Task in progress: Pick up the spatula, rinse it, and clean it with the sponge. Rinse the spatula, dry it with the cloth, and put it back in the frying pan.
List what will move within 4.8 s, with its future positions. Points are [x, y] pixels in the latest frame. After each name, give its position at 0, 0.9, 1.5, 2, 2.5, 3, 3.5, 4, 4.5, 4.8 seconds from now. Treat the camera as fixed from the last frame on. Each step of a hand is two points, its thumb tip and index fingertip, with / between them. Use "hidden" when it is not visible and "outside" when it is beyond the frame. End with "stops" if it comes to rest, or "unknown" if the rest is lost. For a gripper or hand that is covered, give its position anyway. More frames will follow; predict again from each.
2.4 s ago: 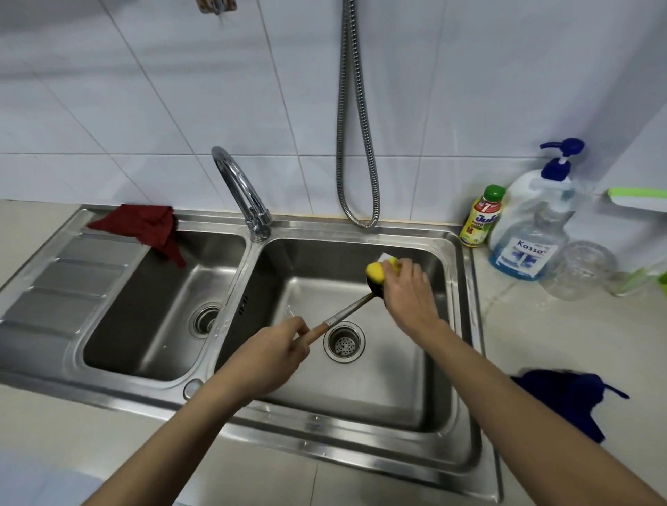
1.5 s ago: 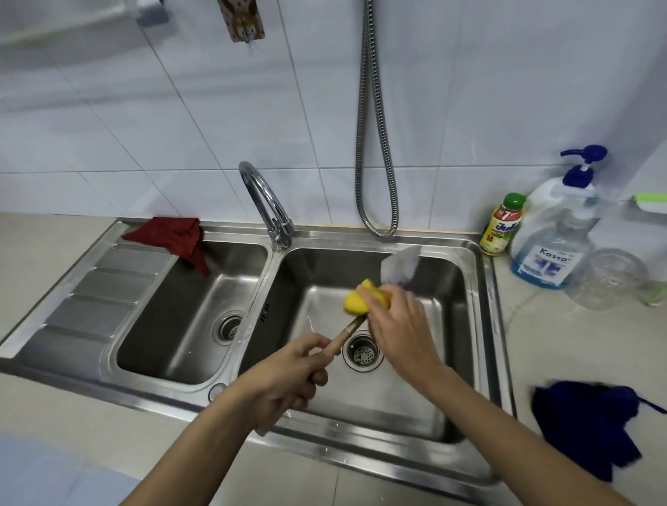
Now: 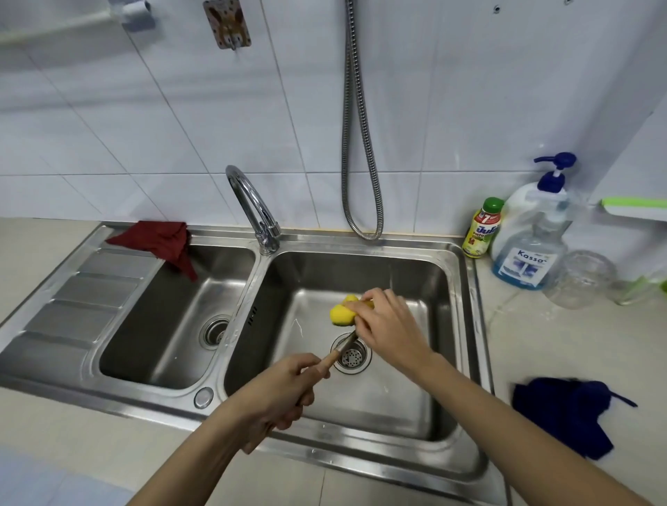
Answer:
metal spatula with wooden handle: [345, 345] [362, 332] [402, 332] [371, 325] [245, 321] [231, 307] [234, 312] [248, 332] [245, 345] [263, 315]
yellow sponge: [346, 312] [414, 290] [480, 289] [520, 312] [529, 329] stops
left hand: [325, 363]/[331, 375] [336, 354]/[342, 344] [372, 348]/[376, 340] [337, 349]/[341, 345] [219, 353]/[225, 350] [206, 338]/[213, 328] [204, 342]/[211, 334] [220, 367]/[222, 365] [218, 376]/[237, 384] [251, 332]/[261, 344]
right hand: [370, 310]/[363, 298] [424, 306]/[421, 290] [494, 309]/[494, 292] [513, 326]/[525, 310] [288, 240]/[284, 231] [271, 230]/[269, 234] [275, 239]/[272, 242] [333, 289]/[328, 295] [281, 290]/[291, 283] [262, 311]/[269, 301]

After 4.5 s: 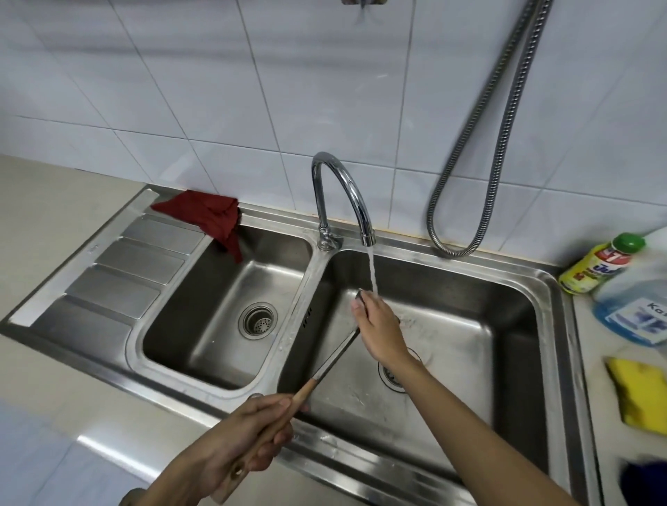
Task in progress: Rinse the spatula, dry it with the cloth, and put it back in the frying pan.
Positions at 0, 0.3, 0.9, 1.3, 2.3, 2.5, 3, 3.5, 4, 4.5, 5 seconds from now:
metal spatula with wooden handle: [324, 370] [346, 337] [321, 346] [304, 341] [299, 333] [334, 347] [439, 418] [484, 437] [506, 418] [474, 402] [477, 388]
dark blue cloth: [646, 485] [646, 485] [646, 485] [646, 485] [646, 485] [646, 485] outside [643, 486] [527, 352] [487, 329] [505, 329]
left hand: [294, 404]/[312, 415] [332, 356]/[340, 370] [291, 364]/[282, 371] [269, 362]/[259, 363] [280, 345]/[260, 352] [315, 355]/[292, 367] [394, 420]/[381, 429] [441, 437]/[427, 456] [493, 449]/[434, 451] [457, 428]/[409, 438] [457, 405]/[418, 414]
right hand: [355, 302]/[361, 293] [342, 330]/[341, 313] [359, 349]/[360, 307] [390, 314]/[392, 286] [359, 253]/[359, 247] [454, 344]/[453, 337] [632, 497]/outside [623, 500]/[654, 457] [536, 392]/[532, 353] [504, 353]/[504, 323] [512, 356]/[512, 325]

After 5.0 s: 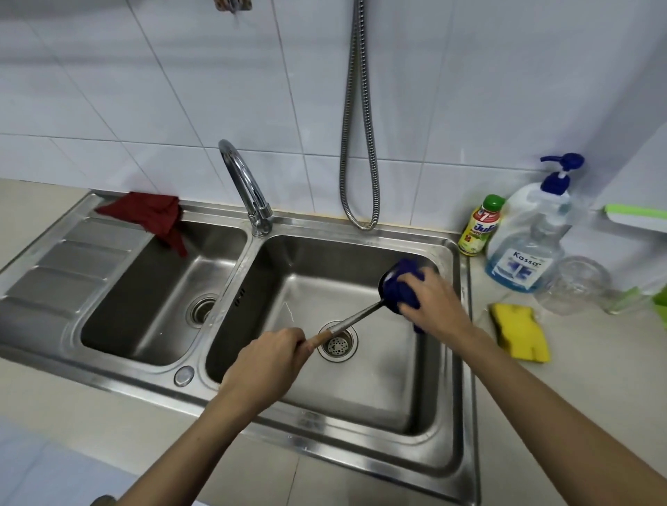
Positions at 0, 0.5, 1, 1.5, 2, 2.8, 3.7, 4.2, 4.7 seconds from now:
metal spatula with wooden handle: [345, 323] [346, 328] [341, 335] [344, 337] [341, 318] [351, 330] [335, 323] [355, 321] [351, 328]
dark blue cloth: [401, 286] [393, 311] [388, 300] [383, 296] [375, 296] [422, 261] [387, 274] [373, 266] [385, 284]
left hand: [322, 336]/[299, 352] [321, 339]/[301, 357] [313, 350]/[298, 370] [314, 351]/[298, 372] [324, 332]/[303, 358] [316, 363]/[333, 385] [313, 351]/[329, 373] [342, 324]/[337, 356] [325, 340]/[307, 351]
right hand: [399, 306]/[401, 280] [398, 329]/[399, 306] [391, 313]/[393, 290] [397, 307]/[390, 282] [381, 308]/[378, 281] [420, 251]/[428, 241] [394, 255]/[396, 257] [365, 280]/[377, 256] [386, 301]/[386, 281]

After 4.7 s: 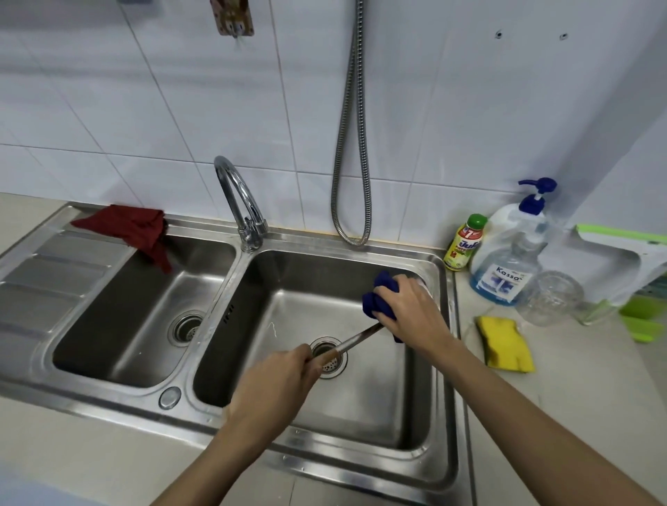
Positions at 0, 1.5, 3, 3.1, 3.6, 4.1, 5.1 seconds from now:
metal spatula with wooden handle: [351, 342] [362, 344] [564, 405] [635, 456] outside hidden outside
dark blue cloth: [381, 298] [405, 288] [531, 427] stops
left hand: [327, 354]/[308, 366] [336, 369]/[340, 394] [501, 418]/[482, 424] [544, 456]/[521, 457] outside outside outside
right hand: [380, 315]/[380, 295] [395, 297]/[408, 276] [588, 398]/[556, 416] [631, 436]/[604, 450] outside unknown

